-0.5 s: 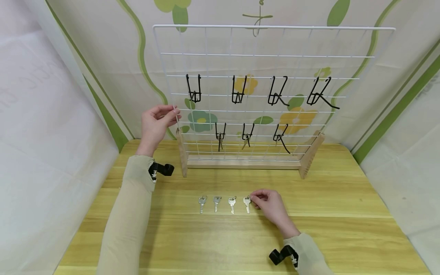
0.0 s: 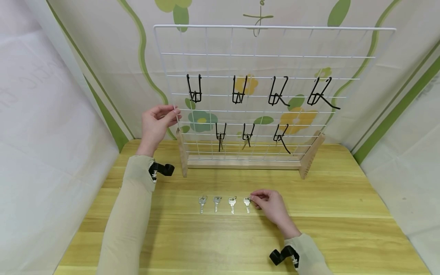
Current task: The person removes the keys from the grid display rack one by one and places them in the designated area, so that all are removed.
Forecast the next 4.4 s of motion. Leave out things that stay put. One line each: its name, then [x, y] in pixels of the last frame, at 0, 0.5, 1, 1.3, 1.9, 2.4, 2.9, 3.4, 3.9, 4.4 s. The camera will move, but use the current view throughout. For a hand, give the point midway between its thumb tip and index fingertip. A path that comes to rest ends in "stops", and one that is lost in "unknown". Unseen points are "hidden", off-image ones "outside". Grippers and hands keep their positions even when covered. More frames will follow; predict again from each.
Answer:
right hand: [252, 198] [256, 187] [248, 175] [239, 166] [223, 147] [222, 140] stops

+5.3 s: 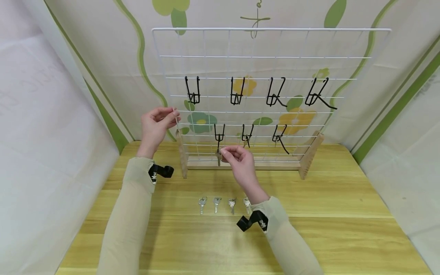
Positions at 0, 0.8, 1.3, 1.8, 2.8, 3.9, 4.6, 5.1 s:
silver key with ring: [219, 157] [224, 164] [233, 168] [246, 172] [263, 190] [262, 205] stops
right hand: [221, 151] [227, 159] [237, 162] [250, 167] [267, 185] [265, 198] stops

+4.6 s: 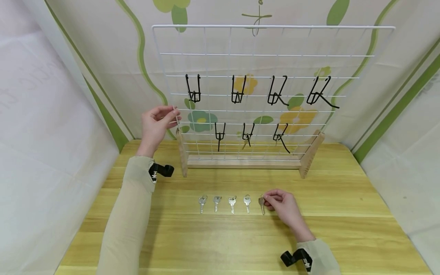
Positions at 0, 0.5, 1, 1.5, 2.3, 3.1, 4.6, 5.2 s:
silver key with ring: [245, 143] [245, 143] [245, 143] [245, 143] [245, 143] [245, 143] [249, 145] [250, 152]
right hand: [266, 198] [267, 199] [266, 199] [270, 194] [264, 166] [252, 138] [252, 140] [253, 147]

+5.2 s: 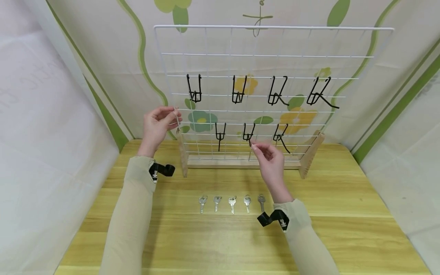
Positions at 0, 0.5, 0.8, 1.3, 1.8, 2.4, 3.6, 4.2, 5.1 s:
silver key with ring: [250, 152] [252, 158] [252, 163] [263, 169] [276, 175] [283, 190] [277, 198] stops
right hand: [254, 146] [257, 152] [259, 158] [269, 164] [283, 170] [286, 183] [278, 192] stops

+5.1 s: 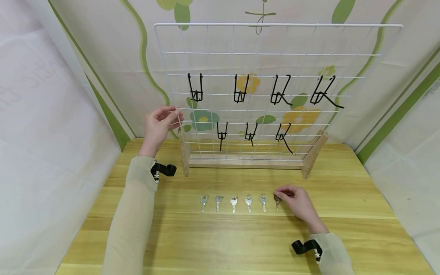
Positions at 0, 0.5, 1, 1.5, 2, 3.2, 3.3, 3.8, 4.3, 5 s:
silver key with ring: hidden hidden hidden hidden [284, 143] [287, 152] [288, 154] [293, 159] [297, 164] [296, 190]
right hand: [278, 194] [289, 175] [293, 145] [285, 139] [284, 138] [292, 148] [293, 149] [299, 154] [303, 161] [303, 183]

